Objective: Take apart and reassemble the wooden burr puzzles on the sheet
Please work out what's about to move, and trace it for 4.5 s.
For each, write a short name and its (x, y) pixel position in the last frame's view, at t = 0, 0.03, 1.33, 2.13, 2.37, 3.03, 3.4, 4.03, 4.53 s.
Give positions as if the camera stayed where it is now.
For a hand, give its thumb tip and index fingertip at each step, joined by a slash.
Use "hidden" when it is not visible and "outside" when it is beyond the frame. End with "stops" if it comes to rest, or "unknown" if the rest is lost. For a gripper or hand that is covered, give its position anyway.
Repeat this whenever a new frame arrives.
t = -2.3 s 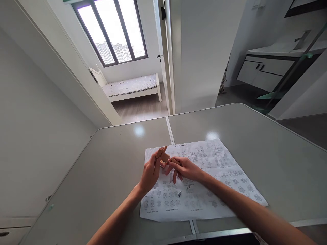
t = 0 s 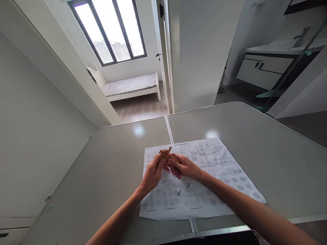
reddish wooden cross burr puzzle: (165, 157) (165, 157) (170, 160) (168, 161) (168, 161) (165, 168) (165, 166) (164, 167) (164, 163)
left hand: (165, 159)/(170, 156) (165, 159)/(170, 156) (166, 162)/(169, 154) (163, 160)/(168, 155) (163, 160)/(168, 155) (161, 166)/(167, 155) (176, 192)/(167, 151) (177, 185)/(168, 151) (175, 177)/(163, 150)
right hand: (169, 159)/(170, 165) (169, 160)/(170, 165) (178, 147)/(176, 150) (175, 151)/(173, 156) (175, 153)/(172, 155) (170, 162)/(168, 162) (170, 159)/(169, 159) (170, 160)/(168, 162) (170, 159)/(170, 160)

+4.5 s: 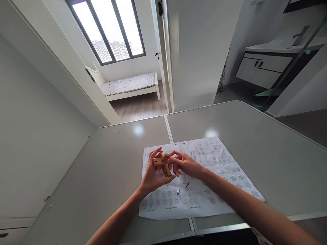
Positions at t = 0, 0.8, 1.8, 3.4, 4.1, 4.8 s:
reddish wooden cross burr puzzle: (163, 163) (162, 162) (198, 134) (206, 136) stops
light notched wooden puzzle piece: hidden hidden (163, 161) (163, 161) (170, 166) (170, 166)
left hand: (174, 176)/(162, 149) (173, 175)/(160, 145) (157, 155)/(154, 147) (150, 151)/(156, 147) unknown
right hand: (169, 158)/(169, 160) (169, 162)/(170, 164) (193, 134)/(194, 136) (172, 159)/(171, 154) (168, 175)/(161, 157) (168, 172)/(162, 159)

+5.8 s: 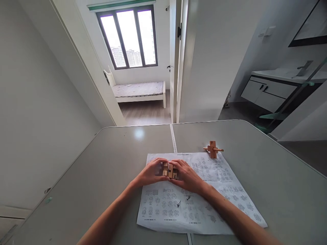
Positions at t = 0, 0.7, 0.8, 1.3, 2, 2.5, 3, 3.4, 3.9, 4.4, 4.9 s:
light notched wooden puzzle piece: (166, 169) (159, 155) (159, 156) (161, 158) (161, 158) (161, 159) (162, 162) (169, 168) (170, 176) (168, 171) (168, 171)
light notched wooden puzzle piece: (175, 173) (175, 173) (175, 173) (175, 173) (175, 166) (176, 165) (176, 164) (174, 170) (176, 175) (172, 169) (174, 176)
left hand: (169, 179)/(168, 163) (156, 156)/(162, 157) (157, 156)/(162, 160) (158, 157)/(161, 161) (161, 159)/(162, 161) (162, 159)/(162, 161) (167, 168)/(164, 158) (171, 176)/(172, 161) (174, 181)/(178, 168) (176, 180)/(174, 163) (177, 183)/(176, 166)
right hand: (171, 180)/(168, 165) (171, 180)/(171, 165) (171, 180)/(171, 165) (171, 180)/(171, 165) (172, 172)/(173, 161) (173, 168)/(175, 170) (172, 171)/(173, 161) (170, 178)/(174, 167) (168, 180)/(172, 173) (172, 169)/(170, 170) (173, 168)/(174, 171)

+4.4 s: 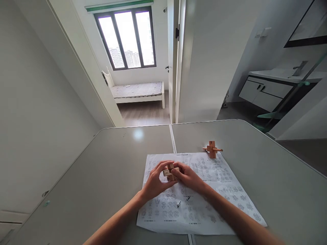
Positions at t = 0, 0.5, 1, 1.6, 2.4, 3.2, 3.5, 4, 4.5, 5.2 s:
light notched wooden puzzle piece: (168, 172) (168, 172) (169, 173) (168, 172) (168, 170) (167, 169) (168, 170) (168, 170) (168, 168) (162, 159)
light notched wooden puzzle piece: (172, 170) (174, 177) (174, 176) (173, 178) (172, 176) (173, 176) (173, 177) (173, 177) (172, 174) (164, 161)
left hand: (176, 181)/(174, 164) (177, 184)/(175, 167) (176, 183)/(174, 165) (177, 183)/(174, 165) (176, 181)/(172, 164) (176, 182)/(174, 165) (176, 182)/(174, 166) (176, 182)/(174, 167) (176, 180)/(172, 163) (168, 165)/(161, 156)
right hand: (172, 170)/(170, 171) (173, 168)/(174, 172) (175, 165)/(177, 173) (174, 167)/(172, 168) (173, 169)/(172, 170) (173, 168)/(170, 168) (174, 168)/(171, 170) (174, 167)/(171, 170) (175, 164)/(173, 168) (169, 177)/(168, 162)

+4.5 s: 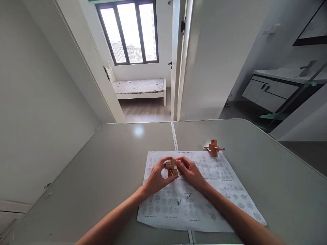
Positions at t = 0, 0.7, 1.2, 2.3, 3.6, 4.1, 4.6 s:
light notched wooden puzzle piece: (169, 165) (163, 156) (163, 156) (166, 159) (167, 161) stops
light notched wooden puzzle piece: (174, 171) (165, 158) (165, 158) (170, 163) (171, 166) stops
light notched wooden puzzle piece: hidden (170, 167) (173, 164) stops
left hand: (177, 177)/(173, 159) (169, 162)/(162, 153) (169, 161)/(162, 152) (174, 167)/(168, 156) (175, 172)/(168, 157) (175, 173)/(168, 158) (176, 174)/(170, 159)
right hand: (177, 161)/(174, 164) (170, 173)/(169, 159) (174, 170)/(172, 156) (174, 167)/(172, 157) (173, 169)/(175, 155) (179, 159)/(171, 159) (178, 162)/(171, 159)

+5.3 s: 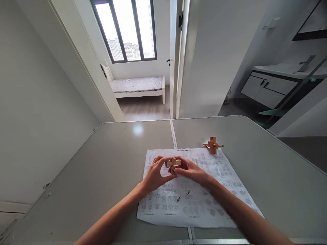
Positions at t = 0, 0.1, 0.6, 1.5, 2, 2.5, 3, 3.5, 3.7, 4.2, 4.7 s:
light notched wooden puzzle piece: (170, 163) (170, 163) (168, 162) (177, 151) (194, 147) (199, 148) stops
light notched wooden puzzle piece: (174, 167) (174, 167) (172, 166) (179, 151) (195, 148) (200, 147) (201, 150) stops
light notched wooden puzzle piece: (176, 163) (176, 162) (173, 161) (180, 149) (197, 146) (202, 147) stops
left hand: (176, 175)/(174, 159) (176, 175)/(173, 159) (174, 173)/(170, 158) (170, 164)/(166, 149) (170, 165)/(168, 155) (170, 165)/(168, 156) (170, 168)/(172, 168) stops
right hand: (176, 170)/(170, 161) (175, 169)/(170, 160) (176, 162)/(179, 169) (183, 150)/(181, 162) (193, 145)/(192, 151) (200, 146)/(196, 152) (169, 170)/(173, 174) stops

